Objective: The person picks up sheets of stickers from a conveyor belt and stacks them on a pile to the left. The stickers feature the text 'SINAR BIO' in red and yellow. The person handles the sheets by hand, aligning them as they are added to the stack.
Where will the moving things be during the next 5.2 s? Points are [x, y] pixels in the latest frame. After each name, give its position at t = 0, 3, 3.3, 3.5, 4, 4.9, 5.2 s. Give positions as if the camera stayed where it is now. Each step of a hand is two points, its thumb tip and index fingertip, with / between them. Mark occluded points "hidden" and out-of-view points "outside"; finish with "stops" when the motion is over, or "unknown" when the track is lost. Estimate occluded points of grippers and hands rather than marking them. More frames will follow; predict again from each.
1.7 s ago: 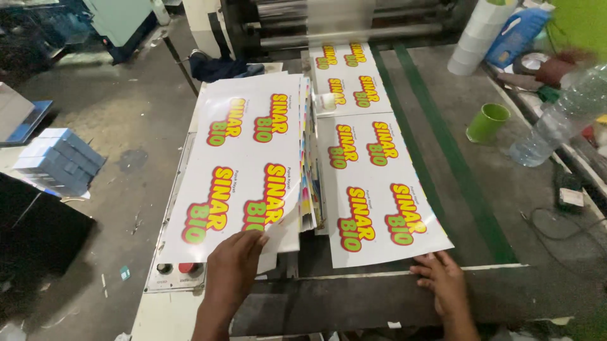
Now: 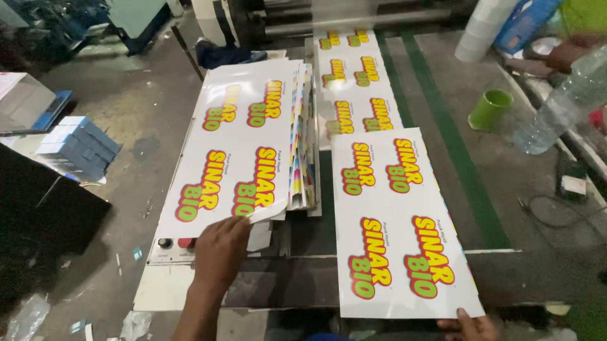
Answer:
SINAR BIO sticker sheet: [394, 223] [332, 9] hidden hidden hidden hidden hidden
SINAR BIO sticker sheet: [237, 147] [335, 32] stops
SINAR BIO sticker sheet: hidden [242, 135] [252, 103] [279, 16] [342, 103] [338, 78] outside
SINAR BIO sticker sheet: hidden hidden hidden [213, 124] [240, 132] [227, 123] [219, 115]
right hand: [460, 323]/[456, 313] [361, 60]/[355, 69] [352, 163]/[347, 169] [338, 224]/[329, 226] [411, 231]/[411, 230] [391, 168]/[390, 171] [374, 204]/[372, 202]

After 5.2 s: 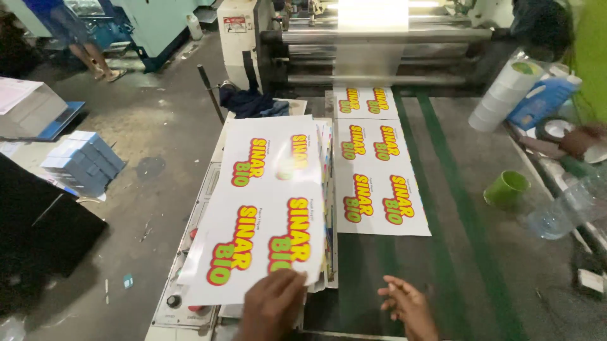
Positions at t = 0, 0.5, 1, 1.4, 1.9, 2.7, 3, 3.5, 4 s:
SINAR BIO sticker sheet: [261, 204] [317, 230] [400, 254] [396, 254] [393, 222] [413, 186] stops
SINAR BIO sticker sheet: hidden [231, 199] [261, 200] [266, 196] [267, 191] [322, 235] [354, 246] [412, 263] [403, 265]
SINAR BIO sticker sheet: hidden hidden hidden hidden [288, 249] [288, 249] [257, 197] [267, 201] [272, 199]
left hand: [301, 287]/[301, 275] [351, 324]/[350, 301] [280, 299]/[275, 280] [270, 281]/[267, 276] [241, 260]/[237, 254] [365, 337]/[364, 316] [302, 293]/[299, 277] [272, 291]/[272, 285] [275, 277]/[270, 272]
right hand: [393, 285]/[389, 279] [404, 306]/[398, 296] outside/[468, 337] [455, 338]/[455, 332] [436, 297]/[438, 296] [378, 316]/[370, 314] [420, 328]/[415, 331] outside outside

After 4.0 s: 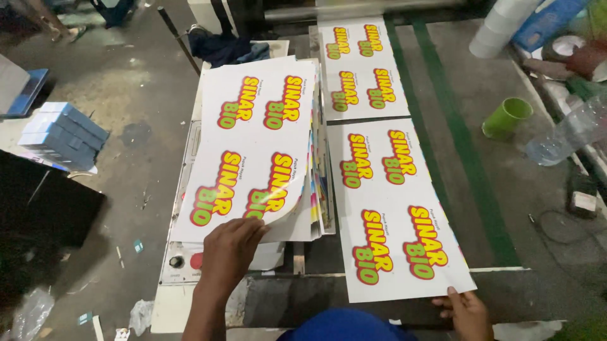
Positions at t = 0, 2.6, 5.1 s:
SINAR BIO sticker sheet: [394, 204] [357, 69] [357, 69]
SINAR BIO sticker sheet: [249, 150] hidden [343, 58]
left hand: [263, 228]/[258, 224] [260, 227]/[257, 224] [251, 207]/[247, 202]

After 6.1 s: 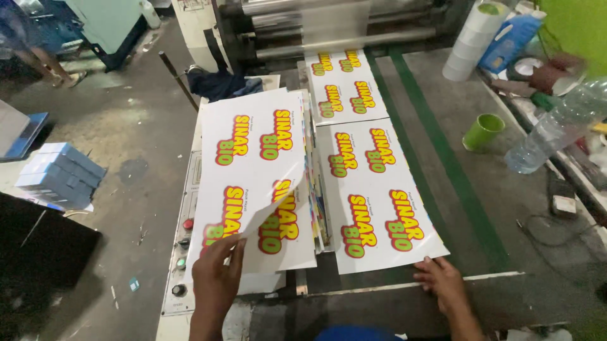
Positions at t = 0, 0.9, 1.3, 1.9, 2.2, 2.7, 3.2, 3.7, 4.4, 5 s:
SINAR BIO sticker sheet: [379, 194] [330, 99] [330, 99] [330, 99] [330, 99] [330, 99] [330, 99] [330, 99] hidden hidden
SINAR BIO sticker sheet: [249, 175] [301, 202] [347, 216] [398, 231] [385, 226] [375, 201] [342, 104] stops
SINAR BIO sticker sheet: [283, 232] [242, 222] [256, 194] [239, 177] [242, 175] [241, 179] [271, 195] [288, 206] [388, 223] [394, 227]
SINAR BIO sticker sheet: hidden [279, 229] [279, 229] [279, 229] [279, 229] [279, 229] [279, 229] [279, 229] [248, 181] [246, 176]
left hand: [244, 246]/[241, 238] [341, 289]/[332, 259] [311, 296]/[283, 242] [241, 254]/[237, 244] [241, 250]/[238, 242] [242, 251]/[239, 238] [308, 272]/[305, 250] [337, 297]/[330, 269] [265, 268]/[262, 259] [245, 252]/[241, 249]
right hand: [426, 259]/[423, 258] [396, 260]/[392, 254] unknown

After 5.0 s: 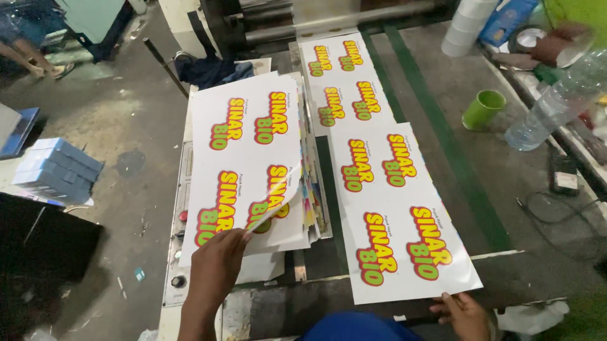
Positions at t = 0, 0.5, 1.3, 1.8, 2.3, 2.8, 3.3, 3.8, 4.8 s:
SINAR BIO sticker sheet: [398, 210] [381, 192] [328, 80] stops
SINAR BIO sticker sheet: [245, 161] [248, 168] [273, 196] [355, 210] [400, 218] [387, 213] [376, 188] [318, 50] [318, 50]
SINAR BIO sticker sheet: hidden [282, 224] [282, 224] [236, 169] [242, 168] [244, 164] [243, 171] [269, 191] [387, 209]
SINAR BIO sticker sheet: hidden hidden hidden hidden hidden hidden hidden [198, 176] [245, 170]
left hand: [247, 238]/[243, 235] [244, 233]/[240, 230] [351, 270]/[347, 253] [286, 261]/[274, 230] [269, 240]/[264, 233] [265, 241]/[263, 235] [268, 239]/[265, 233] [338, 254]/[335, 246] [279, 254]/[274, 242]
right hand: [444, 294]/[441, 289] [422, 259]/[419, 261] [371, 243]/[366, 243] unknown

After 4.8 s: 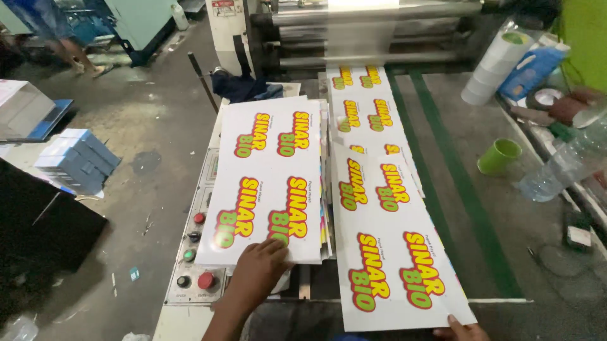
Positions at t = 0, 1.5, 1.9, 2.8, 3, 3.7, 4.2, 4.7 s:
SINAR BIO sticker sheet: [394, 232] [389, 199] [376, 109] stops
SINAR BIO sticker sheet: [264, 180] [270, 183] [298, 199] [385, 225] [396, 226] [392, 237] [389, 208] [383, 178]
SINAR BIO sticker sheet: hidden hidden [228, 181] [265, 180] [266, 179] [273, 178] [271, 186] [303, 207]
left hand: [288, 265]/[284, 252] [292, 256]/[289, 251] [341, 271]/[338, 263] [298, 268]/[286, 247] [293, 263]/[287, 254] [295, 256]/[292, 250] [297, 259]/[295, 254] [361, 286]/[357, 279]
right hand: [451, 320]/[454, 310] [440, 272]/[439, 269] [379, 283]/[372, 273] [444, 302]/[439, 298] [456, 314]/[452, 311] [452, 322]/[449, 318] [444, 279]/[441, 279] [381, 291]/[372, 281]

